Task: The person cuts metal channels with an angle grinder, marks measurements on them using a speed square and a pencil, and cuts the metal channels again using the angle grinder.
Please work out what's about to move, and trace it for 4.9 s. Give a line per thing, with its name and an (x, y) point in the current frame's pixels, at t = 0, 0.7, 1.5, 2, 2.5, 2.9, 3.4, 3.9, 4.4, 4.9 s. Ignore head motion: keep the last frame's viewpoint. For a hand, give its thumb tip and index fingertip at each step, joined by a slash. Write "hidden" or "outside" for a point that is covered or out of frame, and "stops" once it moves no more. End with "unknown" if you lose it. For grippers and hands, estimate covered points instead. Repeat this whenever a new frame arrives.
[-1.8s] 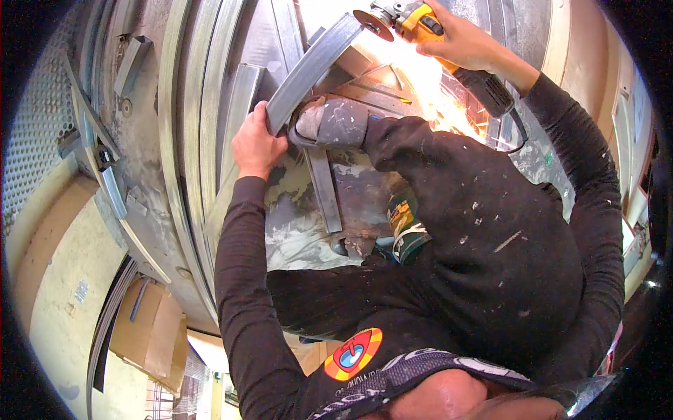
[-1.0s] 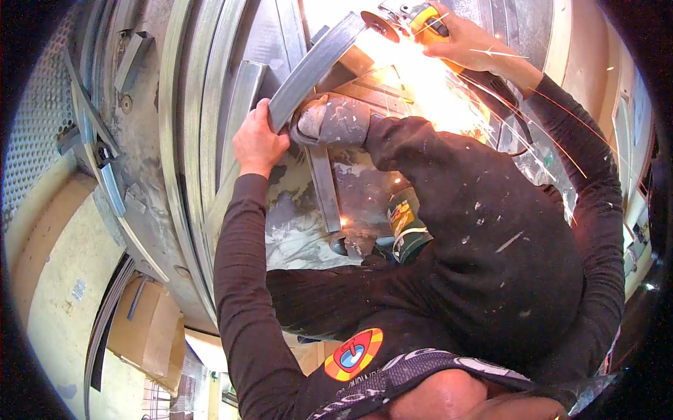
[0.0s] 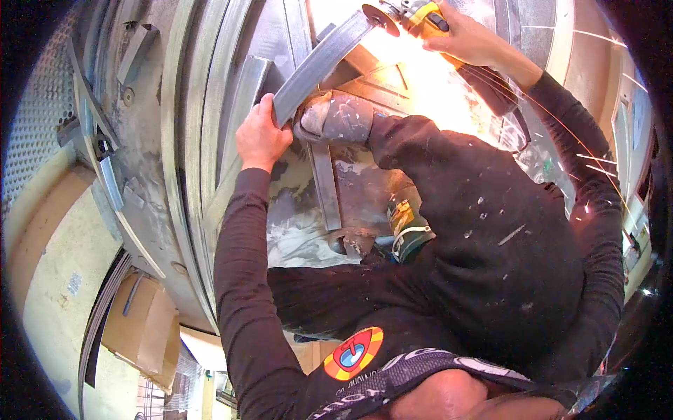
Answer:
yellow and black angle grinder: (447, 44) (447, 44) (443, 40) (440, 37) (438, 35) (441, 38) (436, 32) (462, 50) (457, 64) (454, 65)
left hand: (282, 122)/(271, 95) (283, 123)/(272, 96) (282, 124)/(273, 98) (284, 121)/(272, 97) (284, 121)/(272, 96) (284, 121)/(272, 96) (284, 122)/(272, 96) (276, 128)/(282, 90) (276, 130)/(265, 108) (277, 128)/(265, 108)
right hand: (429, 42)/outside (424, 41)/(428, 0) (422, 35)/outside (419, 34)/outside (418, 33)/outside (425, 39)/(430, 10) (414, 31)/outside (442, 41)/(441, 17) (441, 64)/(443, 21) (437, 63)/(440, 19)

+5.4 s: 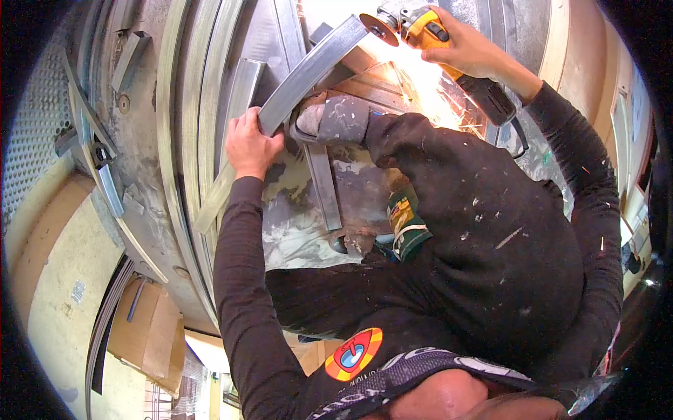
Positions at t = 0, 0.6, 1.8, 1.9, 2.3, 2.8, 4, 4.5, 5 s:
right hand: (427, 54)/(432, 27) (425, 49)/(432, 7) (425, 50)/(425, 21) (423, 51)/(424, 21) (419, 43)/(426, 7) (418, 47)/(427, 10) (415, 45)/(422, 14) (416, 47)/(427, 12) (422, 55)/(422, 14)

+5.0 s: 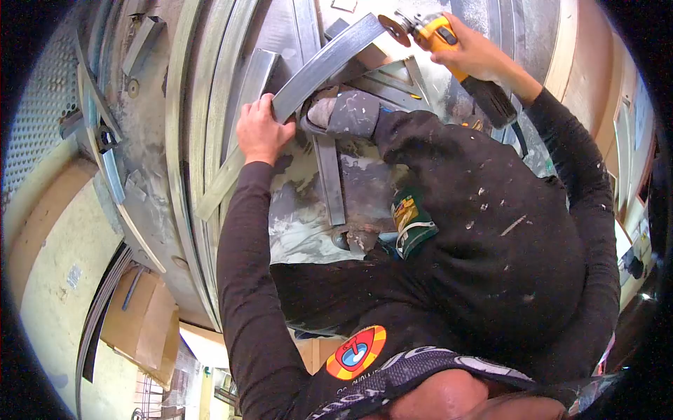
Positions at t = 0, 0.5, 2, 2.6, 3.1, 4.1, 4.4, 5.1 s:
yellow and black angle grinder: (452, 58) (457, 61) (461, 78) (452, 85) (452, 83) (456, 86) (447, 83) (445, 77)
left hand: (287, 119)/(272, 99) (283, 116)/(267, 99) (289, 109)/(273, 81) (294, 97)/(274, 75) (293, 95)/(275, 74) (290, 99)/(269, 78) (288, 95)/(267, 75) (287, 93)/(267, 76)
right hand: (434, 55)/(436, 16) (439, 59)/(447, 20) (446, 72)/(452, 35) (439, 86)/(452, 47) (437, 83)/(454, 44) (443, 85)/(458, 49) (432, 86)/(447, 45) (430, 78)/(447, 37)

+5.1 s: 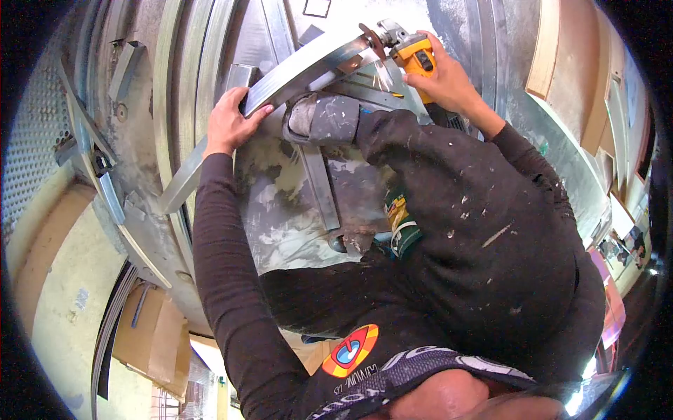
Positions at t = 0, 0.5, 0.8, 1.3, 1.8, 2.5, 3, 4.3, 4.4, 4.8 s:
yellow and black angle grinder: (424, 73) (447, 47) (445, 38) (440, 45) (443, 50) (450, 58) stops
rectangular steel tube: (268, 92) (269, 94) (267, 105) (252, 213) (271, 233) (291, 218) (303, 210) hidden hidden hidden
left hand: (268, 106)/(247, 91) (272, 111)/(250, 94) (268, 128)/(251, 99) (257, 227)/(233, 216) (286, 241)/(262, 238) (301, 219)/(282, 213) (307, 218)/(292, 211) unknown
right hand: (406, 77)/(422, 32) (459, 18)/(428, 32) (456, 11)/(425, 22) (425, 67)/(442, 55) (435, 86)/(442, 78) unknown

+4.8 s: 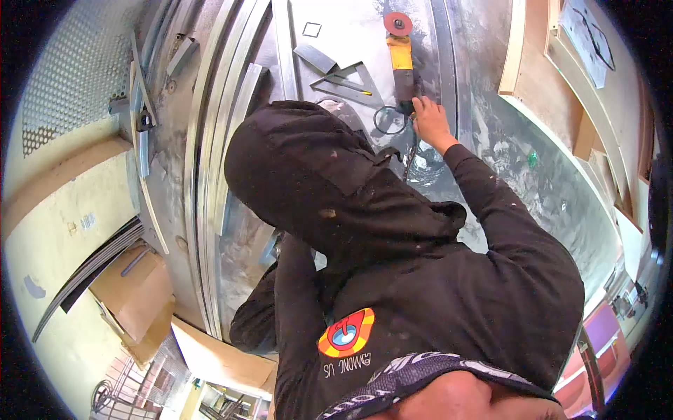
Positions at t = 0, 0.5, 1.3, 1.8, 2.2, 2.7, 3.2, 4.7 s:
rectangular steel tube: hidden hidden (225, 183) (193, 239) (171, 235) (159, 240) (160, 266) (188, 250)
metal speed square: (350, 84) (347, 83) (326, 102) (315, 97) (316, 95) (350, 76) (133, 58) (156, 230)
black and yellow pencil: (352, 89) (352, 89) hidden hidden hidden hidden hidden (153, 204)
right hand: (415, 117)/(414, 99) (359, 106)/(362, 86) (365, 100)/(363, 92) (342, 112)/(344, 99) (331, 114)/(332, 94) (375, 78)/(366, 75) (131, 45)/(130, 43) (148, 226)/(134, 227)

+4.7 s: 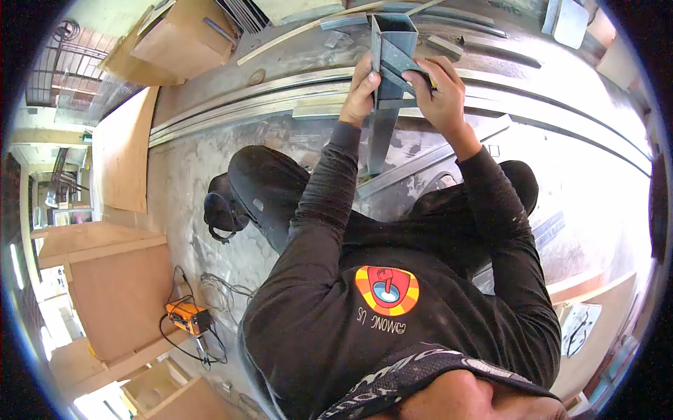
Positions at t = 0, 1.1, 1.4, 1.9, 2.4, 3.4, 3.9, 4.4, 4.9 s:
metal speed square: (395, 76) (395, 73) (396, 74) (395, 73) (397, 70) (392, 73) (392, 69) (396, 55) (393, 53)
black and yellow pencil: (429, 80) (429, 76) (430, 76) (430, 76) (441, 51) (403, 49) (406, 51) (424, 63) (421, 62)
left hand: (376, 75)/(390, 46) (374, 73)/(394, 49) (373, 73)/(393, 50) (376, 73)/(394, 50) (372, 70)/(389, 46) (379, 76)/(394, 48) (379, 75)/(396, 51) (380, 62)/(390, 40) (376, 58)/(387, 37)
right hand: (408, 71)/(414, 60) (407, 69)/(414, 57) (406, 68)/(413, 59) (409, 68)/(415, 56) (440, 51)/(436, 33) (400, 51)/(398, 41) (401, 53)/(398, 41) (401, 62)/(412, 46) (397, 62)/(407, 44)

